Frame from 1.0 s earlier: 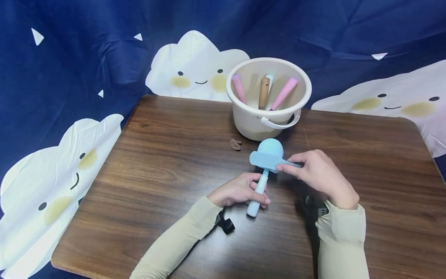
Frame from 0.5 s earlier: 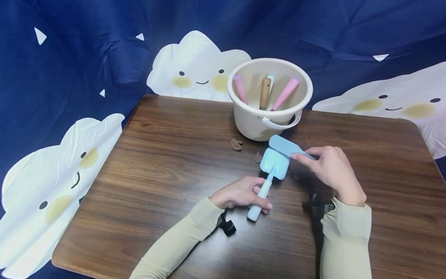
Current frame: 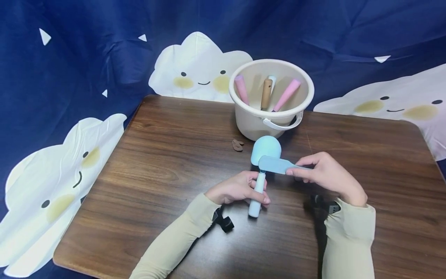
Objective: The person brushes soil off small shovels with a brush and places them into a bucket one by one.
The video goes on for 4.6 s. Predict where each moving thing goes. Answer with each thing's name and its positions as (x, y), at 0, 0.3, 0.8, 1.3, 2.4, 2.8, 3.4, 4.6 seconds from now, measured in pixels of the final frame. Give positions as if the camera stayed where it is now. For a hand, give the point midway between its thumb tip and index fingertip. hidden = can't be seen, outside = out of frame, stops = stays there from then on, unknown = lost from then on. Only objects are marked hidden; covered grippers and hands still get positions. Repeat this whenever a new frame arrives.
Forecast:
light blue small shovel: (262, 172) (260, 172) (263, 175) (264, 174) (265, 174) (263, 173) (267, 177) (275, 182)
blue brush: (284, 167) (285, 163) (290, 147) (274, 167) (289, 163) (295, 157) (285, 160) (301, 157)
left hand: (271, 196) (269, 195) (270, 199) (273, 198) (273, 197) (270, 198) (274, 201) (276, 208)
right hand: (295, 172) (294, 170) (297, 155) (285, 173) (301, 170) (306, 167) (298, 167) (311, 165)

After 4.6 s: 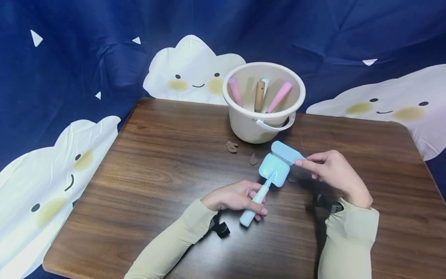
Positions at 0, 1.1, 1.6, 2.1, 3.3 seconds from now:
light blue small shovel: (268, 183) (255, 162) (244, 129) (245, 118) (283, 101)
blue brush: (294, 157) (307, 156) (308, 156) (310, 156) (316, 152)
left hand: (270, 209) (260, 184) (254, 147) (257, 125) (243, 140)
right hand: (303, 165) (316, 163) (318, 164) (321, 164) (330, 160)

